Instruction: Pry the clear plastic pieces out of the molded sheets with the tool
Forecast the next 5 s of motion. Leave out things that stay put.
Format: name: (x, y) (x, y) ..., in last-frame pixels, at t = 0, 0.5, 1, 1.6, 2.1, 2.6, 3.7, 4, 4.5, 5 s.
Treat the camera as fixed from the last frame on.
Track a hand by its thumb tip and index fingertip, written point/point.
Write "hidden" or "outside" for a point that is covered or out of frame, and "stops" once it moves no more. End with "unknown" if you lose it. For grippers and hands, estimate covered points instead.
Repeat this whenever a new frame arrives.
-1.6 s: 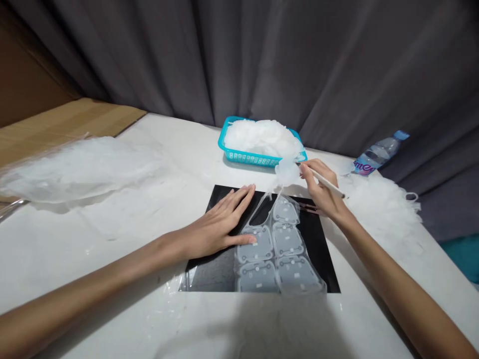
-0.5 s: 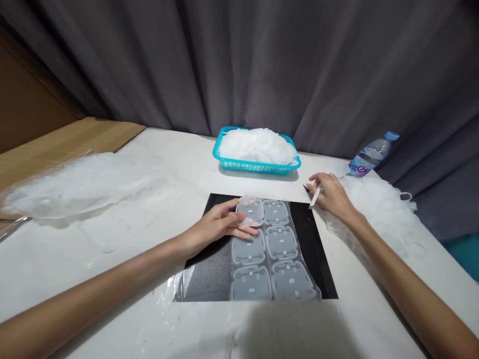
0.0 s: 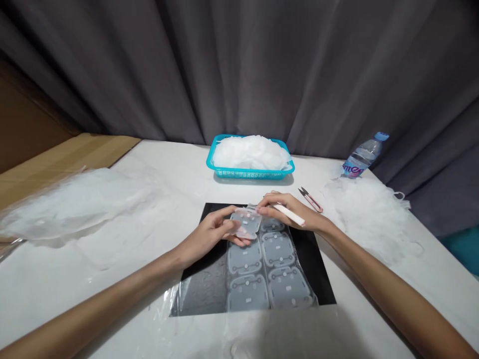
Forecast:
white craft knife: (287, 213) (288, 218) (285, 213) (307, 264) (305, 281) (299, 283) (330, 247) (333, 219) (330, 227) (322, 234)
clear plastic piece: (245, 222) (255, 236) (249, 242) (254, 254) (255, 252) (212, 150) hidden hidden hidden hidden
left hand: (249, 221)/(252, 219) (250, 235)/(253, 240) (240, 233)/(241, 244) (247, 245)/(255, 248) (246, 240)/(252, 244) (209, 138)/(213, 147) (225, 161)/(222, 153) (284, 217)/(284, 203) (290, 239)/(296, 213) (284, 249)/(287, 213)
right hand: (257, 209)/(259, 217) (258, 221)/(262, 226) (271, 194)/(270, 197) (279, 229)/(275, 233) (274, 250)/(272, 251) (270, 248)/(269, 250) (306, 217)/(288, 217) (303, 210)/(302, 216) (302, 223)/(300, 224) (297, 228)/(294, 230)

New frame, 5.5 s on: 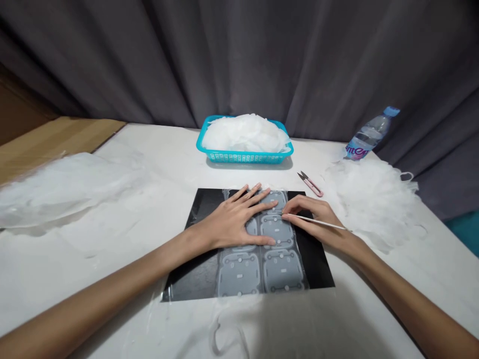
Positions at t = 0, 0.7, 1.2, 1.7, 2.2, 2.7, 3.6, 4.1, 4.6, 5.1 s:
white craft knife: (318, 221) (311, 223) (307, 226) (311, 229) (309, 229) (306, 228) (317, 239) (314, 227) (306, 234) (300, 231)
clear plastic piece: (274, 201) (274, 201) (274, 201) (274, 201) (274, 201) (274, 201) (261, 207) (260, 204) (265, 208) (280, 245)
left hand: (273, 242)/(279, 201) (276, 237)/(277, 200) (276, 237)/(277, 199) (275, 234)/(277, 199) (277, 236)/(277, 199) (277, 237)/(275, 195) (271, 192)/(275, 221) (276, 210)/(274, 214) (268, 199)/(268, 219) (290, 244)/(271, 257)
right hand: (285, 215)/(285, 217) (282, 218)/(280, 217) (283, 219)/(277, 219) (285, 219)/(282, 219) (285, 221)/(282, 221) (278, 216)/(271, 211) (282, 222)/(270, 216) (294, 203)/(278, 203) (279, 217)/(284, 224) (273, 223)/(275, 228)

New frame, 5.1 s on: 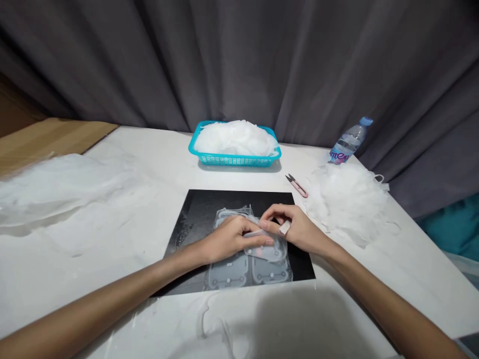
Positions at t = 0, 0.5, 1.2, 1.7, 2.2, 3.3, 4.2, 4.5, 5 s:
white craft knife: (284, 228) (276, 239) (303, 223) (306, 224) (297, 237) (293, 223) (287, 237) (412, 175) (353, 211)
clear molded plastic sheet: (249, 255) (252, 246) (254, 250) (253, 251) (251, 251) (250, 252) (250, 252) (251, 248) (244, 249)
clear plastic piece: (266, 242) (268, 239) (271, 232) (270, 231) (264, 232) (259, 229) (262, 226) (357, 155) hidden
left hand: (275, 241)/(258, 254) (265, 244)/(267, 247) (265, 233)/(262, 238) (263, 237)/(266, 235) (269, 233)/(268, 235) (265, 219)/(263, 225) (263, 213)/(261, 215) (272, 251)/(271, 213) (265, 246)/(268, 213)
right hand: (260, 222)/(262, 227) (273, 224)/(273, 228) (277, 222)/(273, 211) (276, 223)/(274, 213) (271, 224)/(268, 215) (267, 218)/(267, 220) (271, 217)/(266, 212) (365, 160)/(365, 159) (346, 186)/(311, 186)

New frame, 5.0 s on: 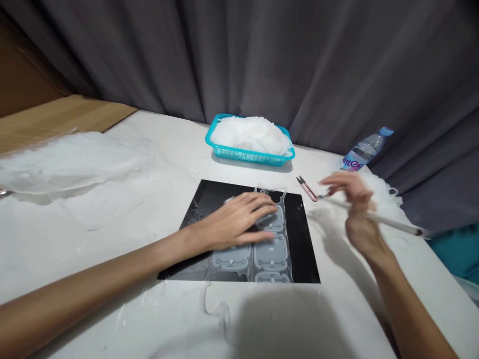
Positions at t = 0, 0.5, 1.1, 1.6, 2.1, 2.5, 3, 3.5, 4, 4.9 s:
white craft knife: (372, 216) (313, 229) (309, 232) (307, 242) (310, 240) (308, 249) (308, 259) (327, 235) (326, 228) (295, 240)
clear plastic piece: (270, 218) (270, 218) (270, 218) (270, 218) (270, 218) (270, 218) (270, 218) (282, 199) (267, 211) (265, 217)
left hand: (273, 242)/(277, 210) (273, 249)/(279, 215) (272, 255)/(279, 216) (273, 254)/(281, 215) (272, 254)/(281, 213) (273, 250)/(281, 214) (275, 250)/(276, 197) (276, 216)/(270, 216) (275, 212)/(273, 220) (278, 214)/(276, 219)
right hand: (369, 190)/(327, 187) (283, 229)/(281, 230) (280, 230)/(278, 231) (280, 233)/(274, 235) (286, 234)/(281, 235) (280, 234)/(276, 234) (278, 225)/(271, 218) (297, 206)/(289, 202) (311, 199)/(295, 205) (282, 222)/(280, 226)

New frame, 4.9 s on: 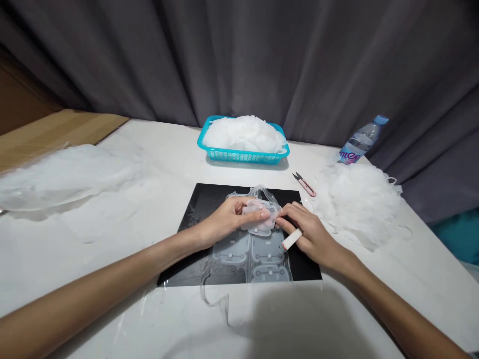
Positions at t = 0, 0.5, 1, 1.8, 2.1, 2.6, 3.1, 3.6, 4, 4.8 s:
white craft knife: (292, 239) (289, 243) (289, 216) (290, 223) (293, 220) (289, 208) (292, 233) (291, 239) (300, 243) (298, 249)
clear plastic piece: (259, 218) (257, 220) (255, 235) (256, 241) (256, 236) (256, 229) (263, 218) (263, 218) (267, 225) (266, 225)
left hand: (273, 214)/(272, 219) (273, 223)/(267, 221) (269, 249)/(263, 241) (270, 233)/(264, 238) (257, 235)/(265, 237) (266, 220)/(257, 232) (263, 211)/(270, 215) (263, 215)/(270, 217) (267, 220)/(278, 218) (267, 221)/(280, 218)
right hand: (278, 222)/(276, 226) (277, 225)/(274, 227) (281, 212)/(279, 214) (269, 226)/(269, 231) (275, 229)/(277, 236) (282, 207)/(282, 208) (278, 220)/(276, 220) (278, 222)/(276, 222) (282, 221)/(282, 217) (283, 224)/(280, 220)

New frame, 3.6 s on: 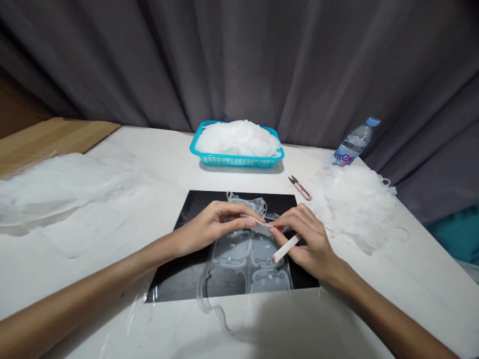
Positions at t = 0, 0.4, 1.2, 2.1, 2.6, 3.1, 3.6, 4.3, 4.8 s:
white craft knife: (287, 247) (295, 252) (294, 259) (300, 274) (299, 280) (287, 257) (272, 251) (275, 238) (307, 193)
clear plastic piece: (258, 225) (262, 233) (260, 234) (256, 243) (256, 239) (245, 224) (215, 137) hidden hidden
left hand: (258, 222)/(265, 224) (261, 229)/(273, 226) (261, 229)/(274, 226) (265, 251)/(277, 239) (265, 246)/(271, 241) (256, 219)/(252, 221) (222, 129)/(219, 133) (239, 249)/(246, 227) (236, 265)/(239, 225)
right hand: (274, 229)/(271, 230) (277, 229)/(276, 225) (278, 232)/(274, 228) (280, 237)/(280, 237) (279, 242)/(278, 242) (272, 233)/(273, 229) (264, 230)/(264, 226) (277, 218)/(270, 217) (301, 198)/(288, 195)

